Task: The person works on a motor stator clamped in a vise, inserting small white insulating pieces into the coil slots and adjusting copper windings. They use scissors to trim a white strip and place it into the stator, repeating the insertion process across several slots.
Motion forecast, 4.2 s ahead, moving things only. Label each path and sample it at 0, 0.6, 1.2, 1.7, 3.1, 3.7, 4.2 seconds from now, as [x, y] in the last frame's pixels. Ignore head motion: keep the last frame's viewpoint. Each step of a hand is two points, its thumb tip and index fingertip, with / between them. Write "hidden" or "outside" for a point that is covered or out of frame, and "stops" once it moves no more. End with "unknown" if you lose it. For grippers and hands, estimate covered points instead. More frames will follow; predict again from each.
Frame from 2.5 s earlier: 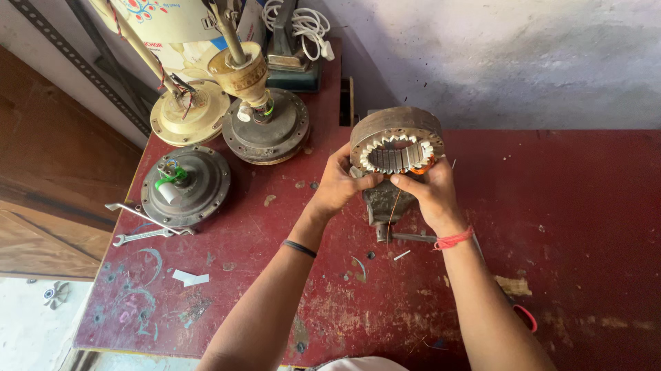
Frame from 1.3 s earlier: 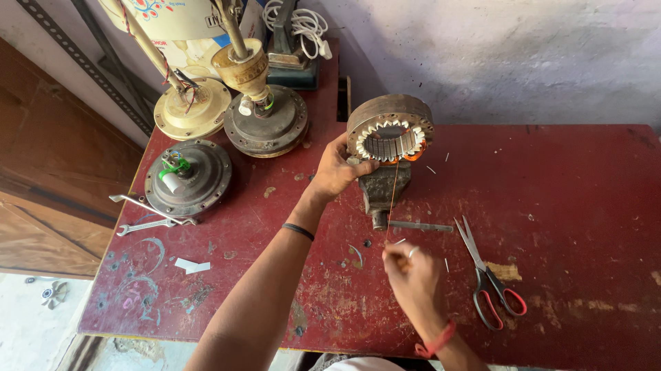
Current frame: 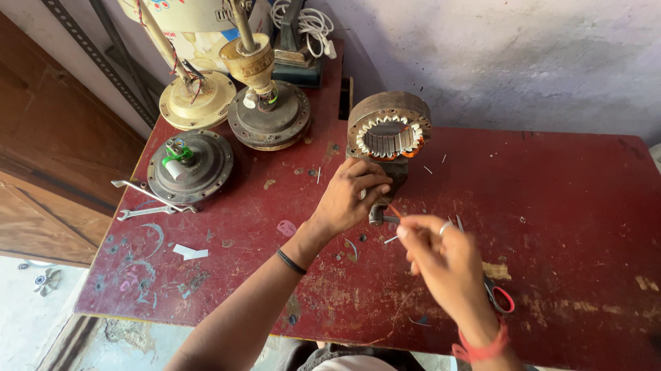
thin copper wire strand: [393, 208] [407, 157] [385, 192] [385, 186] [396, 161] stops
left hand: [388, 191]/[388, 182] [364, 166]/[339, 142] [371, 86]/[395, 112] [365, 87]/[391, 105] [379, 147]/[381, 126] [382, 158]/[383, 127] [379, 156]/[377, 110]
right hand: [404, 233]/[401, 225] [413, 162]/[414, 173] [393, 137]/[397, 143] [382, 198]/[378, 199] [397, 169]/[398, 170] [398, 170]/[399, 175] [396, 167]/[395, 178]

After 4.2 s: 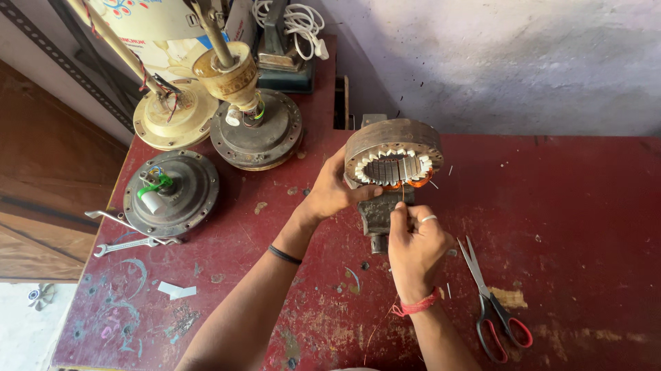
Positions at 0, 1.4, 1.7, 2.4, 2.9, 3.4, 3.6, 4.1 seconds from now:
thin copper wire strand: [403, 200] [400, 194] [401, 193] [399, 199] [400, 203] [401, 220] stops
left hand: [381, 193]/[376, 137] [379, 189]/[372, 134] [380, 191]/[379, 145] [378, 193]/[374, 139] [379, 192]/[381, 153] [379, 192]/[383, 148] [383, 190]/[380, 141] [383, 191]/[383, 149]
right hand: [400, 205]/[400, 216] [399, 198]/[398, 215] [399, 200]/[398, 216] [398, 203]/[397, 221] [398, 210]/[395, 222] [400, 198]/[433, 126] [399, 191]/[422, 130] [398, 189]/[402, 154]

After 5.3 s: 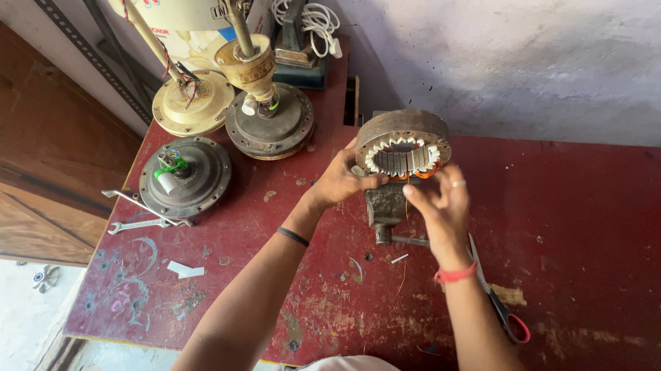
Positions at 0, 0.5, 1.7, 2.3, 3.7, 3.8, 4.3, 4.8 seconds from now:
red and black handled scissors: [490, 292] [490, 292] [490, 292] [483, 290] [405, 255] [406, 255] [449, 248] [478, 268]
thin copper wire strand: [407, 212] [408, 224] [392, 242] [391, 246] [387, 238] [387, 237] [390, 228] [385, 231]
left hand: [386, 183]/[390, 153] [386, 184]/[390, 158] [387, 252]/[403, 238] [370, 248]/[372, 241] [383, 242]/[393, 240] [384, 242]/[393, 241] [377, 238]/[386, 228] [373, 235]/[383, 242]
right hand: [407, 190]/[427, 162] [408, 260]/[398, 254] [390, 311]/[377, 312] [498, 317]/[510, 298] [397, 296]/[418, 263] [401, 291]/[423, 258] [433, 274]/[452, 257] [476, 299]/[500, 282]

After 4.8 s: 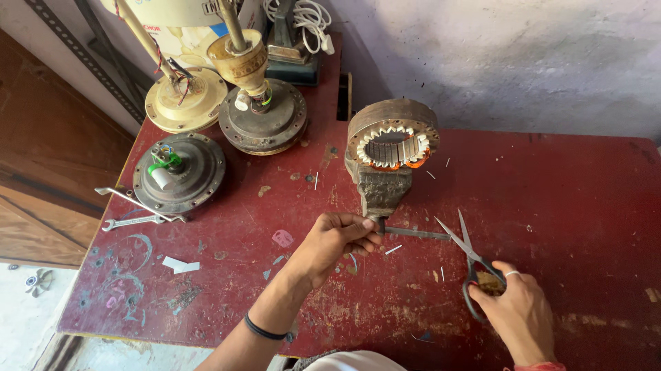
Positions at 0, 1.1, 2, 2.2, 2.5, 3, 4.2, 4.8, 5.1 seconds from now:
red and black handled scissors: [472, 256] [496, 285] stops
thin copper wire strand: [380, 217] [386, 220] [377, 241] [382, 247] [379, 256] [380, 263] [381, 218] [394, 208] [394, 210]
left hand: [368, 221]/[378, 229] [377, 222]/[379, 231] [394, 170]/[374, 108] [394, 169]/[389, 124] [391, 169]/[389, 133] [390, 170]/[392, 140] [365, 196]/[373, 199] [386, 217]/[389, 215] [389, 220]/[392, 215]
right hand: [471, 286]/[494, 269] [396, 230]/[399, 219] [371, 276]/[361, 274] [377, 282]/[366, 281] [374, 299]/[364, 303] [374, 332]/[369, 343] [397, 239]/[398, 231] [399, 220]/[399, 203] [400, 219]/[401, 209]

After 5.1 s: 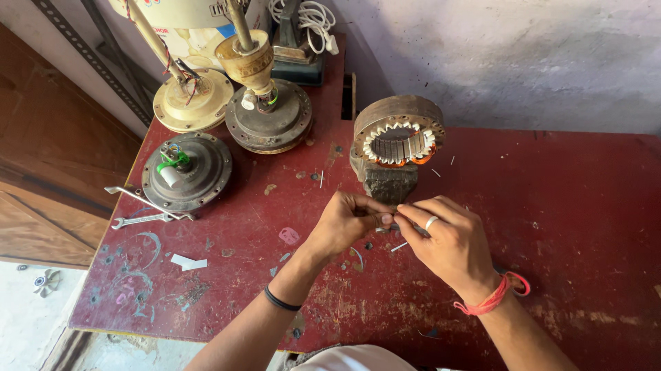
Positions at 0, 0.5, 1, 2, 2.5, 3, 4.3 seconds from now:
thin copper wire strand: [396, 209] [401, 211] [411, 214] [412, 210] [412, 214] stops
left hand: [391, 219]/[394, 214] [392, 208]/[399, 213] [403, 214]/[408, 212] [402, 215]/[406, 213] [406, 215]/[408, 214] [404, 217]/[405, 215] [400, 216]/[404, 215]
right hand: [402, 218]/[403, 208] [408, 219]/[410, 213] [419, 221]/[422, 215] [426, 227]/[428, 210] [419, 218]/[414, 222] [416, 224]/[420, 219] [411, 223]/[414, 220]

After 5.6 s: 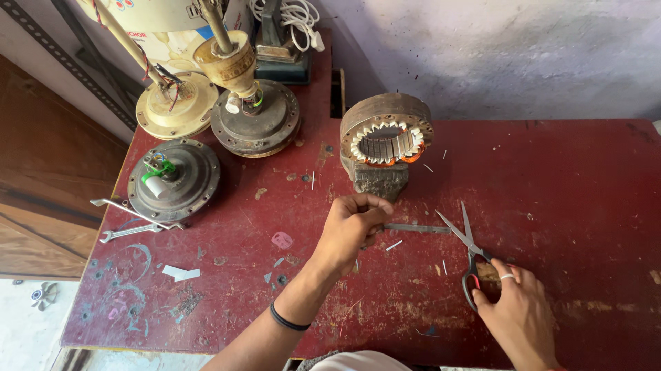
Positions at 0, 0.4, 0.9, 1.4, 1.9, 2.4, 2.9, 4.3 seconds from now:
red and black handled scissors: [475, 250] [493, 250] [413, 248] [447, 239] [498, 261] [490, 255] hidden [466, 225]
left hand: [388, 212]/[390, 213] [383, 208]/[385, 212] [388, 213]/[393, 212] [384, 210]/[393, 213] [385, 214]/[392, 213] [382, 213]/[386, 212] [382, 212]/[386, 206] [383, 212]/[366, 202]
right hand: [477, 293]/[497, 264] [494, 291]/[496, 262] [397, 283]/[417, 258] [430, 260]/[444, 254] [489, 281]/[506, 285] [491, 276]/[502, 284] [414, 226]/[414, 215] [409, 211]/[399, 214]

